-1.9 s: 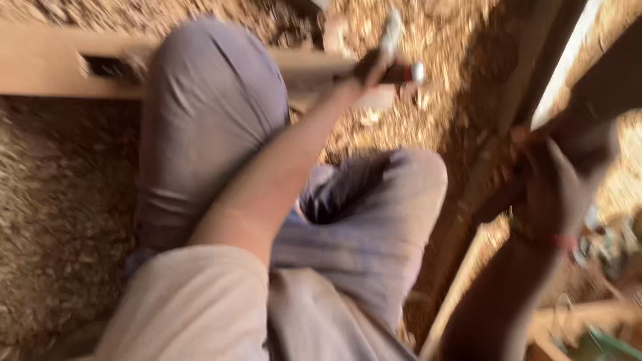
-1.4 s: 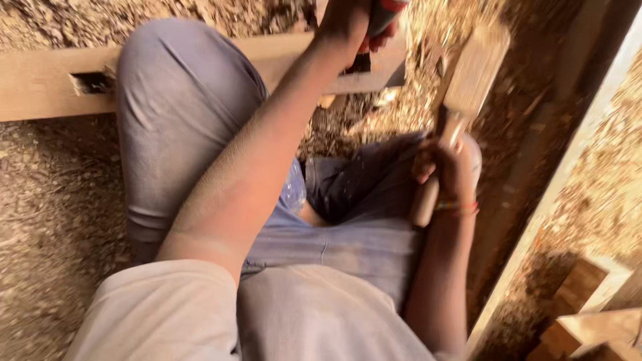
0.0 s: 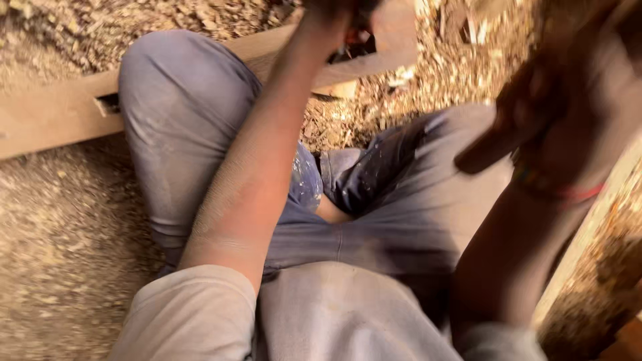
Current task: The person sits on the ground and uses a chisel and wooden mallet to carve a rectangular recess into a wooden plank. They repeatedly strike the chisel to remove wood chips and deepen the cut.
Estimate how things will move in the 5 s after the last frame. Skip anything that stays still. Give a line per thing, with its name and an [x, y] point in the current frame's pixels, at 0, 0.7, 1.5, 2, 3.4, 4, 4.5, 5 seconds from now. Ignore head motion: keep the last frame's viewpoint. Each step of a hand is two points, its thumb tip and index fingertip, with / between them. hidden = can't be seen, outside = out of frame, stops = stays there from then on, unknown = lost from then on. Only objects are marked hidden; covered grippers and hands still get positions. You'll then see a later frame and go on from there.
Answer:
chisel with red and black handle: [361, 14] [344, 25] outside [352, 44] [405, 13] [398, 17] hidden hidden
wooden mallet: [557, 60] [442, 15] [476, 63] [485, 88] [475, 80] [506, 107] [477, 119] [450, 90]
left hand: outside/[362, 1] outside/[350, 13] outside outside/[362, 22] [417, 7]/[409, 11] [415, 8]/[407, 14] [392, 28]/[390, 26] [391, 8]/[389, 9]
right hand: [527, 77]/[517, 83] [423, 55]/[457, 31] [462, 61]/[454, 72] [487, 51]/[495, 50] [470, 60]/[465, 73] [466, 118]/[491, 116] [449, 122]/[472, 126] [434, 104]/[454, 106]

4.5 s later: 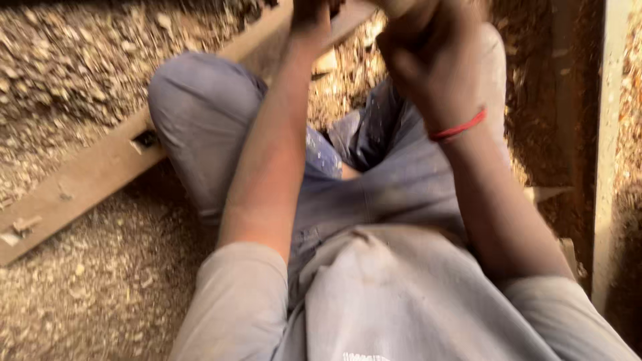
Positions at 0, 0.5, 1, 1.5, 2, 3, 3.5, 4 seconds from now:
wooden mallet: [411, 15] [384, 8] outside outside outside outside outside [463, 3]
left hand: [336, 1]/[335, 1] outside outside outside outside outside outside outside
right hand: [389, 33]/[409, 23] [378, 30]/[395, 22] [377, 12]/outside [363, 8]/outside [370, 32]/outside [391, 76]/[404, 38] [383, 55]/[399, 19] [433, 55]/[457, 28]

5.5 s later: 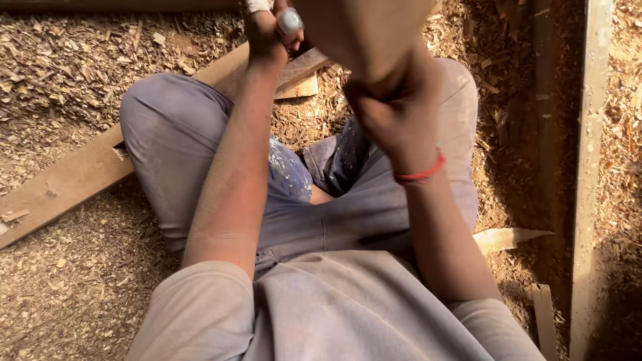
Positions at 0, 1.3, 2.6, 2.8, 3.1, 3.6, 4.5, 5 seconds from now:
chisel with red and black handle: [290, 25] hidden [313, 24] [299, 29] [281, 35] [280, 21] hidden hidden
wooden mallet: [369, 32] outside [441, 35] outside outside [401, 24] [310, 4] [299, 17]
left hand: outside/[286, 17] outside/[284, 14] outside/[310, 15] outside/[307, 11] outside/[296, 7] outside/[295, 8] outside/[285, 14] outside/[286, 20]
right hand: [353, 86]/[370, 55] [344, 79]/[349, 42] [418, 52]/[437, 42] [378, 56]/[391, 26] [399, 64]/[422, 24] [390, 58]/[417, 27] [336, 63]/[341, 19] [339, 72]/[344, 32]

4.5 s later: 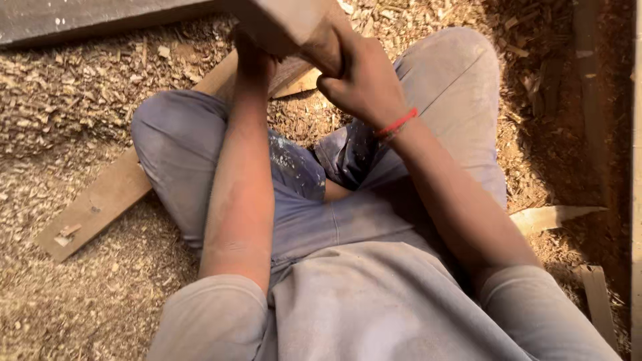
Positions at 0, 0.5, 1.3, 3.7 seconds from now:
wooden mallet: [289, 22] [280, 38] [339, 9] [334, 32]
left hand: [252, 4]/[276, 25] [258, 12]/[280, 29] outside/[311, 8] unknown
right hand: [326, 77]/[325, 31] [330, 86]/[329, 45] [324, 54]/[330, 30] [344, 78]/[345, 69]

